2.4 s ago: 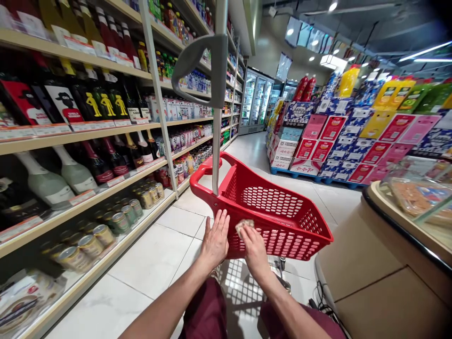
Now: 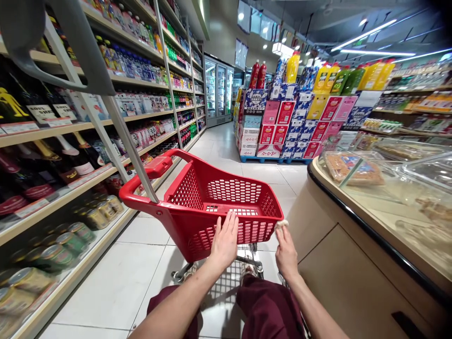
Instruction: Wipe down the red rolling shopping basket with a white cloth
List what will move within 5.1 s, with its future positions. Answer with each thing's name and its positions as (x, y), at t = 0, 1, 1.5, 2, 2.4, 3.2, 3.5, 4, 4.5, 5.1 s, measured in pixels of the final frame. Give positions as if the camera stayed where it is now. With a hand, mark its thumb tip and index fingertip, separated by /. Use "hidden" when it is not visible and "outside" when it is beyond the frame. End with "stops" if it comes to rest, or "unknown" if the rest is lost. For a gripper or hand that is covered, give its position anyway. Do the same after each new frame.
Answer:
red rolling shopping basket: (215, 209) (211, 210) (212, 211) (207, 214) (204, 220) (205, 214) (206, 209) (211, 207) (210, 205) (210, 211)
white cloth: (282, 225) (241, 218) (223, 236) (195, 218) (167, 229) (187, 207) (195, 206) (259, 208) (273, 210) (258, 209)
left hand: (234, 239)/(238, 219) (212, 247)/(216, 226) (197, 251)/(200, 229) (175, 251)/(177, 227) (153, 257)/(152, 233) (165, 234)/(164, 209) (179, 232)/(181, 208) (210, 230)/(213, 210) (224, 236)/(229, 215) (204, 232)/(210, 211)
right hand: (283, 243)/(275, 226) (245, 241)/(237, 229) (226, 243)/(217, 232) (202, 242)/(193, 231) (171, 242)/(161, 234) (199, 225)/(188, 210) (213, 227)/(198, 210) (261, 228)/(251, 210) (274, 228)/(267, 211) (256, 227)/(246, 210)

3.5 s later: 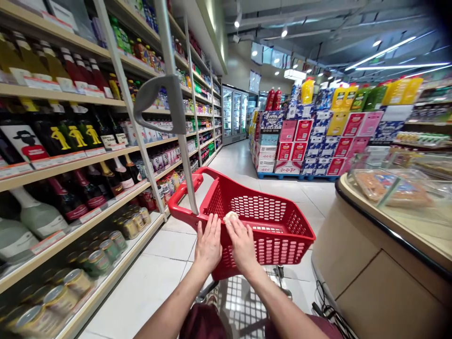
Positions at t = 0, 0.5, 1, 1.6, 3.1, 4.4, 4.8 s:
red rolling shopping basket: (242, 221) (245, 220) (243, 218) (243, 224) (237, 231) (252, 217) (253, 213)
white cloth: (231, 218) (291, 224) (307, 228) (291, 225) (176, 139) (272, 211) (292, 209)
left hand: (218, 241)/(219, 219) (244, 243)/(246, 223) (258, 250)/(262, 229) (239, 244)/(243, 224) (184, 221)/(185, 211) (260, 222)/(256, 212) (246, 203)/(241, 193)
right hand: (248, 240)/(234, 222) (296, 245)/(283, 225) (309, 246)/(300, 228) (290, 244)/(277, 225) (194, 167)/(172, 153) (284, 226)/(271, 212) (306, 216)/(293, 205)

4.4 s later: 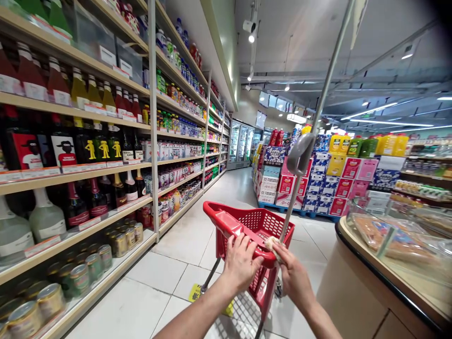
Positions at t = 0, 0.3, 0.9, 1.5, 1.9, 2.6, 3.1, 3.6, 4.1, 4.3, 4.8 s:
red rolling shopping basket: (251, 247) (252, 243) (252, 242) (245, 241) (248, 242) (245, 245) (243, 244) (242, 241) stops
white cloth: (271, 244) (290, 244) (277, 244) (273, 238) (226, 223) (252, 239) (224, 221) (262, 239) (239, 225) (254, 231) (252, 227)
left hand: (259, 253)/(256, 242) (246, 232)/(242, 222) (278, 251)/(277, 232) (274, 251)/(280, 238) (229, 227)/(232, 222) (254, 243)/(259, 232) (239, 236)/(247, 229) (252, 251)/(260, 244) (240, 238)/(247, 230) (248, 244)/(256, 237) (247, 239)/(256, 232)
right hand: (282, 261)/(270, 245) (304, 253)/(291, 241) (282, 230)/(276, 221) (283, 240)/(279, 227) (282, 242)/(278, 228) (287, 244)/(280, 232) (296, 244)/(293, 230) (287, 244)/(284, 228) (280, 249)/(275, 233) (279, 247)/(276, 230) (275, 246)/(273, 231)

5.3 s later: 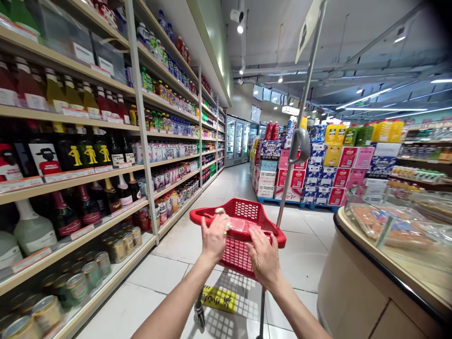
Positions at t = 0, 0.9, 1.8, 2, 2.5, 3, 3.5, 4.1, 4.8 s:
red rolling shopping basket: (239, 237) (240, 244) stops
white cloth: (222, 217) (254, 232) (222, 223) (232, 226) (220, 219) (249, 228) (210, 217) (237, 228) (234, 229)
left hand: (227, 231)/(233, 221) (248, 240)/(256, 234) (229, 239)/(234, 227) (231, 241)/(238, 231) (225, 235)/(231, 223) (242, 239)/(250, 230) (221, 232)/(227, 223) (232, 241)/(241, 230) (230, 243)/(238, 234)
right hand: (249, 244)/(249, 231) (263, 246)/(264, 227) (261, 242)/(260, 227) (254, 241)/(253, 227) (260, 242)/(259, 226) (266, 245)/(264, 229) (260, 241)/(258, 226) (260, 244)/(258, 227) (259, 246)/(258, 230)

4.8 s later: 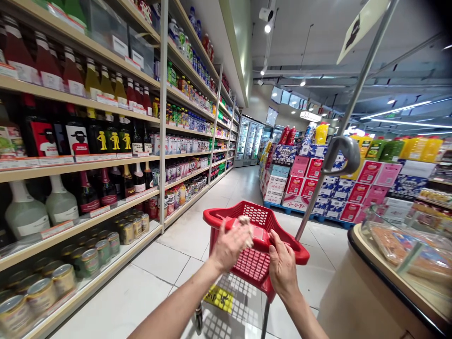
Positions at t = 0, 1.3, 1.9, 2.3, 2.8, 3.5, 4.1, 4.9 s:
red rolling shopping basket: (249, 245) (245, 251) (237, 250) (237, 250) (237, 251) (247, 256) (249, 270) (258, 285)
white cloth: (246, 228) (277, 256) (255, 253) (270, 255) (242, 243) (255, 253) (220, 255) (209, 257)
left hand: (241, 241)/(250, 233) (277, 277)/(286, 267) (259, 275)/(265, 262) (265, 272)/(271, 259) (248, 259)/(255, 248) (245, 264)/(256, 253) (216, 268)/(228, 256) (205, 273)/(215, 262)
right hand: (271, 248)/(270, 232) (297, 268)/(288, 248) (304, 278)/(295, 255) (293, 271)/(290, 255) (286, 272)/(283, 256) (301, 277)/(300, 262) (289, 290)/(286, 274) (319, 322)/(307, 298)

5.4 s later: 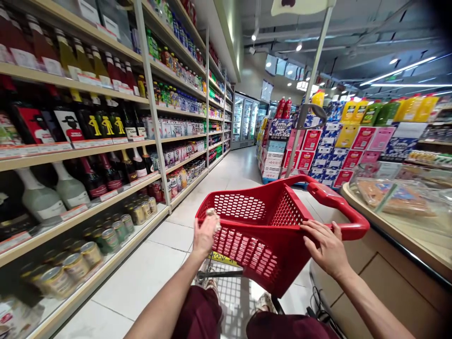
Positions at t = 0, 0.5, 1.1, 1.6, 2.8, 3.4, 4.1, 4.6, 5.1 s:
red rolling shopping basket: (260, 226) (258, 226) (258, 226) (258, 226) (256, 229) (256, 230) (255, 235) (258, 238) (258, 238)
white cloth: (213, 218) (252, 224) (292, 252) (307, 255) (341, 224) (304, 247) (273, 258) (199, 236) (203, 250)
left hand: (210, 231)/(219, 220) (247, 233)/(254, 220) (281, 244)/(279, 235) (301, 267)/(312, 266) (256, 247)/(259, 232) (257, 269)/(261, 250) (242, 270)/(247, 248) (191, 274)/(193, 253) (193, 259)/(192, 245)
right hand: (305, 238)/(299, 229) (285, 245)/(280, 230) (302, 260)/(302, 243) (312, 264)/(311, 253) (345, 240)/(336, 226) (311, 254)/(299, 244) (277, 262)/(267, 252) (201, 252)/(192, 246) (209, 252)/(200, 240)

